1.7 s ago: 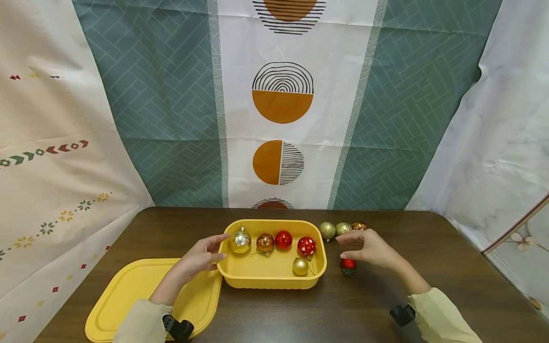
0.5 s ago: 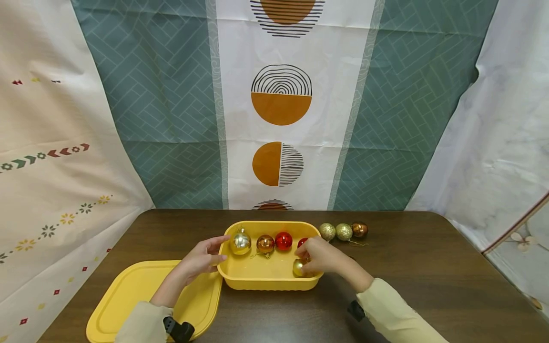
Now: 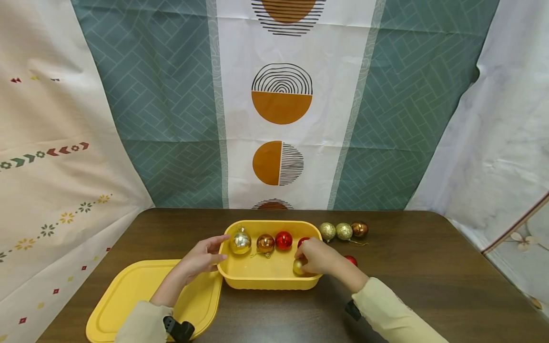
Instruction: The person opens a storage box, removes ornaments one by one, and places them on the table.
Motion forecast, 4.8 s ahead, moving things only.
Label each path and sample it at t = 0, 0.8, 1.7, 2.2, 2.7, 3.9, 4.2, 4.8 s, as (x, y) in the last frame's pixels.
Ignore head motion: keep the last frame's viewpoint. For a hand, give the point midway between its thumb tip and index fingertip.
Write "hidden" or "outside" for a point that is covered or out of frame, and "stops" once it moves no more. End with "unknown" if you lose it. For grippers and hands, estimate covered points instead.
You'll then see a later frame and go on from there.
small matte gold ornament: (299, 268) (315, 248) (360, 248) (364, 255) (363, 261) stops
right hand: (296, 268) (313, 249) (360, 249) (363, 255) (360, 263) (360, 262) (354, 253) (321, 240)

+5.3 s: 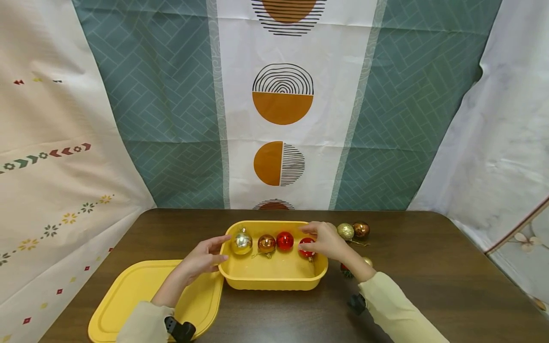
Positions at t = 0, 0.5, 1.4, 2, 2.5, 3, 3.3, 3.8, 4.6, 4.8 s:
shiny red ornament: (285, 241) (285, 241) (284, 241) (292, 237) (333, 226) (379, 229) (389, 236) (398, 243) stops
right hand: (296, 238) (281, 240) (280, 241) (289, 237) (334, 225) (381, 229) (392, 238) (400, 244) stops

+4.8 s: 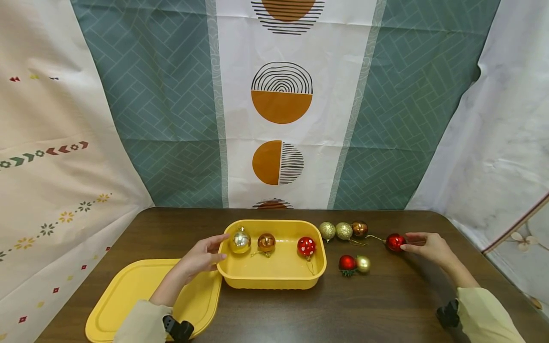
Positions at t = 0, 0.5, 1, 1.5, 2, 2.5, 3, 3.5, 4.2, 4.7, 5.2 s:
shiny bronze ornament: (266, 243) (266, 243) (266, 243) (266, 243) (266, 243) (266, 243) (267, 243) (267, 240) (292, 233) (338, 224) (383, 227)
right hand: (402, 243) (394, 238) (354, 228) (305, 233) (273, 238) (261, 242) (262, 241) (263, 238) (291, 232) (341, 224) (386, 225)

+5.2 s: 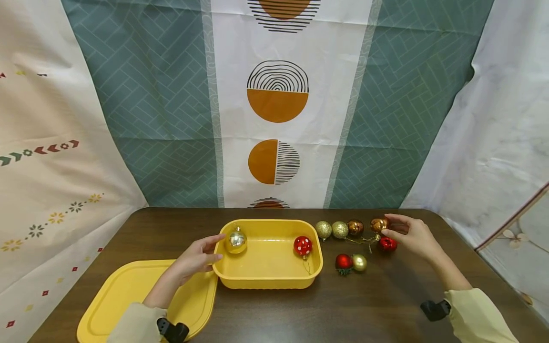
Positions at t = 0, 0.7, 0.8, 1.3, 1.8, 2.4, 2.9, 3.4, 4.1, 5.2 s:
shiny bronze ornament: (379, 226) (408, 236) (408, 237) (406, 243) (404, 244) stops
right hand: (382, 224) (411, 237) (411, 239) (408, 243) (407, 245) (407, 245) (401, 233) (363, 224) (312, 234) (298, 246)

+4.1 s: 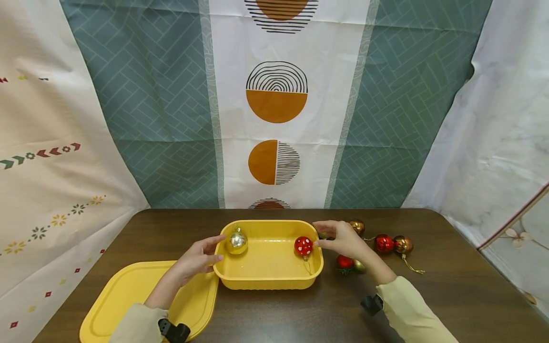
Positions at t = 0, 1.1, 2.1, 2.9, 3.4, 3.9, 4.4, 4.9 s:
red polka-dot ornament: (303, 247) (303, 246) (328, 230) (404, 223) (425, 234) (426, 242) (424, 247) (422, 246)
right hand: (312, 235) (299, 246) (328, 228) (407, 223) (429, 234) (430, 243) (428, 245) (425, 245)

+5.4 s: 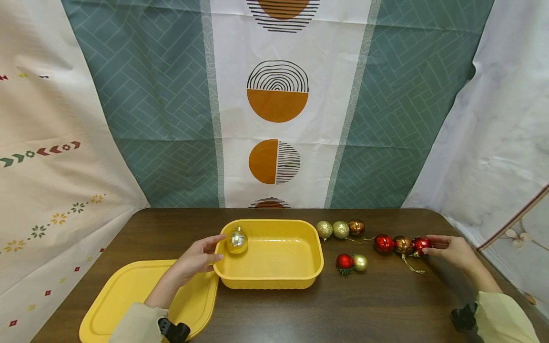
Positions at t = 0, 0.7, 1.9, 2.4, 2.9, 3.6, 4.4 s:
right hand: (424, 245) (424, 245) (308, 232) (258, 236) (232, 240) (232, 240) (239, 239)

